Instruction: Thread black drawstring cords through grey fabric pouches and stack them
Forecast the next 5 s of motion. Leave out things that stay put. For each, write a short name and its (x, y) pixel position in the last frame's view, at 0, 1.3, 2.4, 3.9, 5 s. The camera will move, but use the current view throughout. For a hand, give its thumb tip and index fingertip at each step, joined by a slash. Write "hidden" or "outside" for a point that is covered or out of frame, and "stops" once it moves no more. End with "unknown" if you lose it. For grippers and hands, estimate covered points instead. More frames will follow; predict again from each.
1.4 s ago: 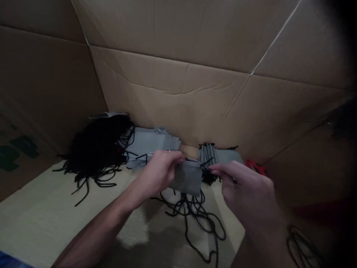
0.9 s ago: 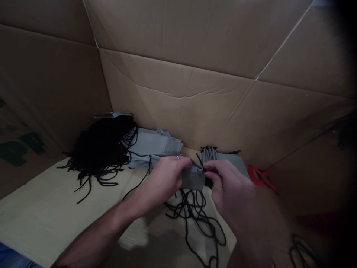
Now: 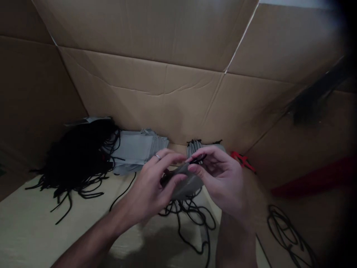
grey INTEX fabric pouch: (185, 183) (174, 167) (183, 178) (177, 192) (192, 208)
black drawstring cord: (198, 159) (178, 163) (185, 166) (186, 175) (188, 184)
thin metal threading needle: hidden hidden (180, 161) (186, 166) (188, 170)
left hand: (184, 174)/(191, 160) (165, 158)/(174, 162) (169, 162)/(179, 162) (171, 170)/(177, 175) (179, 172)/(184, 180)
right hand: (187, 163)/(193, 158) (188, 167)/(190, 165) (196, 166)/(201, 162) (199, 159)/(197, 164) (198, 165)/(192, 175)

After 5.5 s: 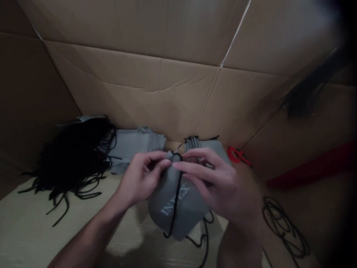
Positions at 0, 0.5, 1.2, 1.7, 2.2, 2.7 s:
grey INTEX fabric pouch: (177, 203) (164, 177) (180, 202) (181, 202) (180, 188) (181, 190)
black drawstring cord: (178, 186) (188, 152) (187, 149) (188, 150) (189, 147) (182, 149)
thin metal threading needle: (180, 147) (165, 140) (176, 145) (178, 147) (179, 146) (180, 149)
left hand: (173, 160)/(172, 170) (155, 150)/(160, 154) (179, 163)/(165, 175) (181, 164)/(168, 178) (181, 162)/(172, 175) (188, 170)/(183, 169)
right hand: (189, 171)/(174, 167) (267, 159)/(239, 178) (198, 152)/(190, 150) (196, 151)/(191, 151) (198, 150)/(194, 148) (191, 153)/(185, 148)

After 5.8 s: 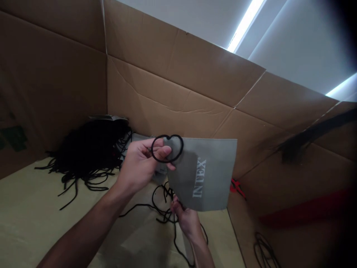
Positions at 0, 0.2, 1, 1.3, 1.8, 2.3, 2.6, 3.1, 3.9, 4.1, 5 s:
grey INTEX fabric pouch: (202, 173) (195, 170) (114, 108) (157, 109) (180, 126) (181, 136) (190, 153) (184, 168) (183, 167) (184, 166) (183, 162)
black drawstring cord: (167, 148) (160, 142) (154, 162) (165, 166) (187, 166) (194, 165) (220, 164) (220, 169) (217, 167) (217, 166) (220, 167)
thin metal threading needle: (171, 191) (170, 190) (152, 193) stops
left hand: (179, 146)/(172, 160) (170, 139)/(164, 147) (115, 118)/(112, 117) (127, 127)/(125, 122) (143, 134)/(144, 132) (151, 135)/(153, 135) (171, 144)/(165, 145) (160, 145)/(159, 145) (153, 142)/(151, 140) (152, 141)/(150, 139) (144, 135)/(142, 131)
right hand: (173, 198)/(173, 207) (173, 201)/(174, 209) (187, 217)/(188, 223) (181, 206)/(178, 207) (187, 165)/(190, 168) (200, 165)/(199, 167) (223, 167)/(222, 166) (226, 170)/(228, 172) (224, 168)/(224, 167) (224, 168)/(223, 167) (230, 169)/(233, 167)

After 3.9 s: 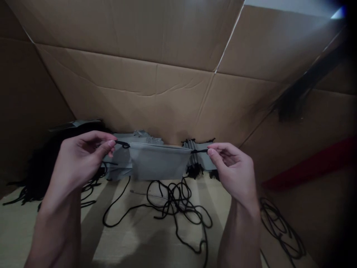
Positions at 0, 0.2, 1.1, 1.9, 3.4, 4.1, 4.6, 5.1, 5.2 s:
grey INTEX fabric pouch: (160, 162) (160, 160) (158, 156) (160, 157) (196, 214) (191, 210) (186, 198) (192, 193) (184, 188)
black drawstring cord: (199, 151) (199, 150) (202, 150) (208, 151) (193, 171) (189, 171) (188, 169) (184, 165) (182, 170)
left hand: (117, 142)/(115, 140) (115, 142)/(113, 139) (105, 136)/(102, 133) (98, 137)/(91, 132) (194, 182)/(197, 188) (183, 175)/(186, 186) (178, 174)/(181, 178) (179, 168)/(177, 171) (177, 163)/(174, 169)
right hand: (208, 149)/(208, 148) (208, 150)/(207, 148) (215, 148)/(218, 146) (224, 152)/(231, 148) (199, 159)/(201, 158) (181, 169)/(179, 169) (200, 164)/(199, 165) (203, 160)/(201, 166) (195, 168)/(195, 177)

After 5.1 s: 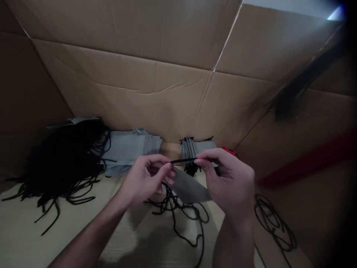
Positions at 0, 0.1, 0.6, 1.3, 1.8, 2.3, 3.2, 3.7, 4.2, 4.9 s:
grey INTEX fabric pouch: (189, 188) (181, 183) (167, 196) (167, 164) (169, 174) (170, 186) (165, 179) (159, 172) (163, 176) (167, 180)
black drawstring cord: (182, 161) (179, 166) (161, 172) (164, 159) (170, 162) (173, 165) (166, 158) stops
left hand: (177, 164)/(175, 167) (175, 159)/(172, 166) (161, 172)/(169, 177) (167, 154)/(164, 154) (171, 164)/(171, 160) (173, 168)/(174, 165) (168, 161)/(164, 157) (164, 159)/(165, 158) stops
right hand: (200, 156)/(197, 162) (192, 164)/(192, 173) (169, 167)/(165, 177) (173, 156)/(169, 164) (180, 155)/(177, 162) (178, 155)/(175, 161) (174, 156)/(166, 155) (170, 160)/(165, 159) (171, 160)/(167, 163) (172, 160)/(167, 160)

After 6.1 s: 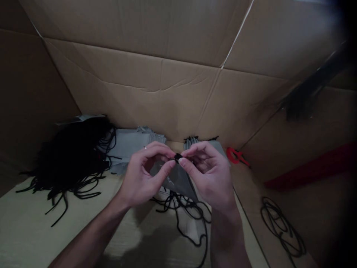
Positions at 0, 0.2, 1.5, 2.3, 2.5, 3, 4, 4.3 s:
grey INTEX fabric pouch: (180, 183) (178, 180) (178, 165) (176, 179) (187, 199) (196, 227) (179, 223) (168, 223)
black drawstring cord: (177, 157) (176, 158) (180, 156) (183, 170) (180, 161) stops
left hand: (177, 161)/(178, 158) (177, 159)/(175, 160) (172, 161)/(182, 160) (167, 165)/(173, 171) (171, 165)/(177, 164) (174, 163)/(177, 161) (169, 163)/(177, 166) (167, 164)/(177, 168)
right hand: (180, 160)/(187, 156) (178, 161)/(181, 158) (183, 160)/(187, 156) (182, 175)/(185, 172) (182, 165)/(184, 159) (181, 163)/(183, 163) (181, 166)/(181, 165) (182, 166)/(181, 164)

